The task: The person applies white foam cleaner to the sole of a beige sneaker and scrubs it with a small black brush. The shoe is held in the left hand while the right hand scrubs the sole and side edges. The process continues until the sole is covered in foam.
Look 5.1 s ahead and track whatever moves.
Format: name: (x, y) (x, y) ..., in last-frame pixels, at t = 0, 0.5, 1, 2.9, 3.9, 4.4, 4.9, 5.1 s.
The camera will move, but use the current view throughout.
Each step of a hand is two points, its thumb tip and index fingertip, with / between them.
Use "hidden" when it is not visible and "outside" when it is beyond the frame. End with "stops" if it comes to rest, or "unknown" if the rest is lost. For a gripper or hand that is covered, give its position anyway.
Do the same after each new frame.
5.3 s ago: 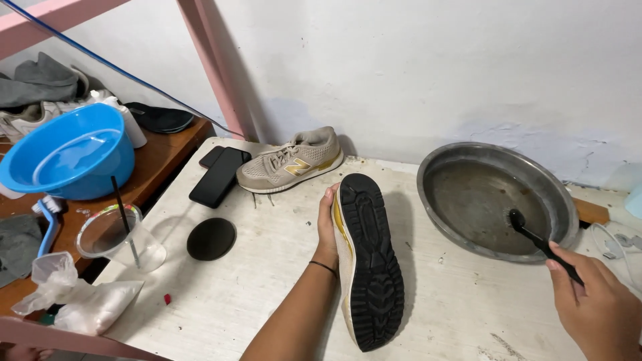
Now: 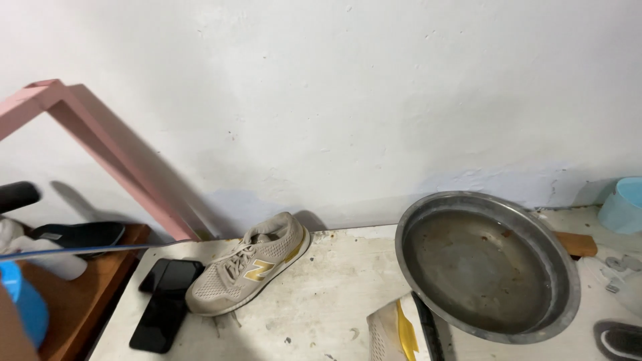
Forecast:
beige sneaker with black sole: (403, 336) (403, 336) (403, 336) (403, 336) (406, 340) (403, 348) (407, 347) outside
black foam bottle with white pump: hidden (31, 276) outside outside outside outside outside outside

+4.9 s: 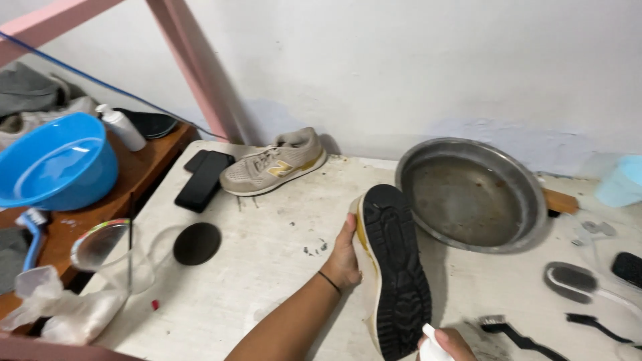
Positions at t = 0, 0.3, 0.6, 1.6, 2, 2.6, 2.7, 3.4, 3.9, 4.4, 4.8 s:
beige sneaker with black sole: (393, 271) (395, 281) (398, 280) (402, 278) (398, 278) (398, 286) (396, 287) (394, 283) (393, 277) (385, 269) (381, 264)
black foam bottle with white pump: (433, 348) (434, 279) (436, 303) (510, 349) outside (447, 279) (427, 264) (447, 283) (416, 331) (437, 328) (423, 354)
left hand: (352, 216)/(391, 222) (365, 239)/(400, 223) (367, 236)/(397, 220) (363, 228)/(398, 224) (358, 223)/(392, 222) (367, 238)/(394, 216) (368, 237)/(398, 216) (362, 233)/(394, 218) (360, 225)/(390, 216) (349, 216)/(386, 218) (346, 212)/(378, 205)
right hand: (438, 326)/(417, 341) (413, 295)/(426, 239) (415, 309)/(425, 270) (520, 323)/(498, 312) outside/(512, 350) (421, 287)/(429, 235) (411, 277)/(404, 223) (427, 292)/(437, 257) (403, 338)/(400, 304) (416, 336)/(424, 303) (400, 351)/(412, 324)

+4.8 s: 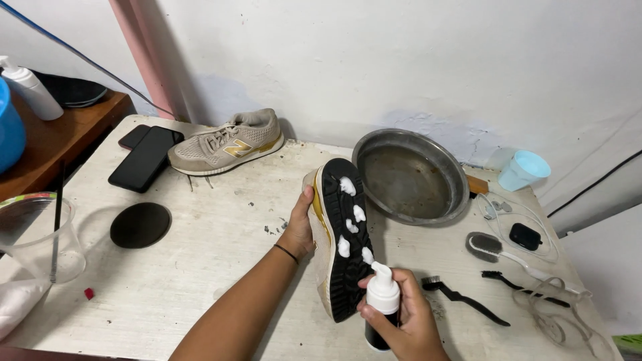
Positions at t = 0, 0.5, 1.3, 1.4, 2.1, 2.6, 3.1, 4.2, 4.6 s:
beige sneaker with black sole: (339, 239) (340, 237) (329, 228) (322, 223) (326, 221) (330, 240) (348, 266) (339, 270) (318, 241)
black foam bottle with white pump: (382, 306) (369, 304) (367, 292) (369, 312) (370, 312) (405, 285) (412, 257) (463, 237) (494, 246)
left hand: (310, 188)/(338, 184) (309, 186)/(341, 186) (292, 177)/(324, 174) (279, 170)/(312, 166) (279, 172)/(309, 167) (297, 177)/(331, 171) (339, 192)/(371, 202) (342, 201)/(369, 206) (312, 176)/(339, 183)
right hand: (363, 306)/(373, 282) (350, 309)/(360, 275) (352, 299)/(355, 270) (355, 318)/(359, 291) (354, 320)/(358, 283) (384, 295)/(392, 258) (400, 269)/(388, 240) (458, 243)/(480, 195) (490, 285)/(538, 260)

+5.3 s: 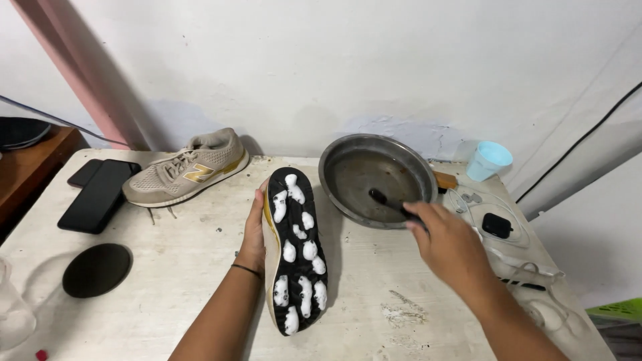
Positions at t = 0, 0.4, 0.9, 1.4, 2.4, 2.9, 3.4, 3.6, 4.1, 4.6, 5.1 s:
beige sneaker with black sole: (294, 251) (293, 246) (293, 261) (301, 274) (306, 283) (308, 288) (314, 294) (307, 292) (302, 284) (301, 283) (296, 279)
small black brush: (401, 209) (379, 192) (387, 196) (402, 204) (359, 207) (362, 205) (367, 216) (357, 229) (348, 241) (333, 252) (344, 238)
left hand: (265, 190)/(288, 186) (262, 182)/(281, 172) (282, 194)/(300, 193) (294, 198)/(311, 202) (322, 204)/(338, 218) (329, 208)/(343, 226) (340, 220)/(350, 230) (330, 210)/(340, 219) (318, 209)/(320, 224) (319, 209)/(323, 222) (311, 203)/(320, 222)
right hand: (411, 225)/(407, 211) (387, 198)/(384, 189) (392, 204)/(393, 193) (402, 207)/(402, 201) (363, 208)/(359, 209) (370, 200)/(362, 205) (370, 219)/(370, 216) (360, 230)/(360, 227) (348, 242)/(341, 239) (350, 248)/(332, 253) (358, 251)/(348, 234)

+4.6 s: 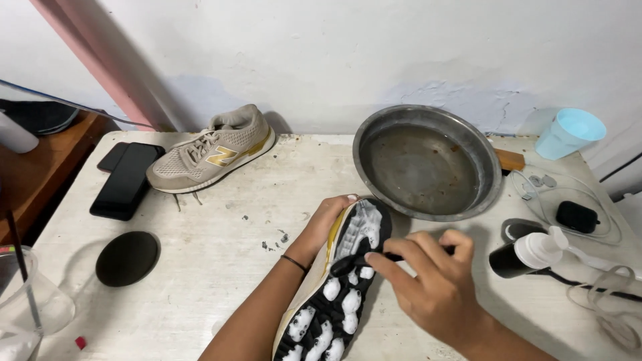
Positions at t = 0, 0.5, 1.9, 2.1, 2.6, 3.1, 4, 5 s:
small black brush: (371, 258) (385, 237) (386, 259) (390, 244) (376, 266) (388, 260) (409, 235) (419, 216)
left hand: (354, 198)/(358, 213) (345, 190)/(355, 212) (351, 194)/(360, 216) (352, 194)/(354, 214) (355, 194)/(359, 220) (352, 191)/(358, 214) (358, 193)/(361, 217) (369, 201)/(374, 217)
right hand: (392, 251)/(369, 257) (400, 251)/(389, 232) (393, 267)/(387, 255) (399, 257)/(394, 244) (385, 279)/(382, 265) (395, 269)/(391, 257) (412, 241)/(415, 230) (423, 220)/(425, 212)

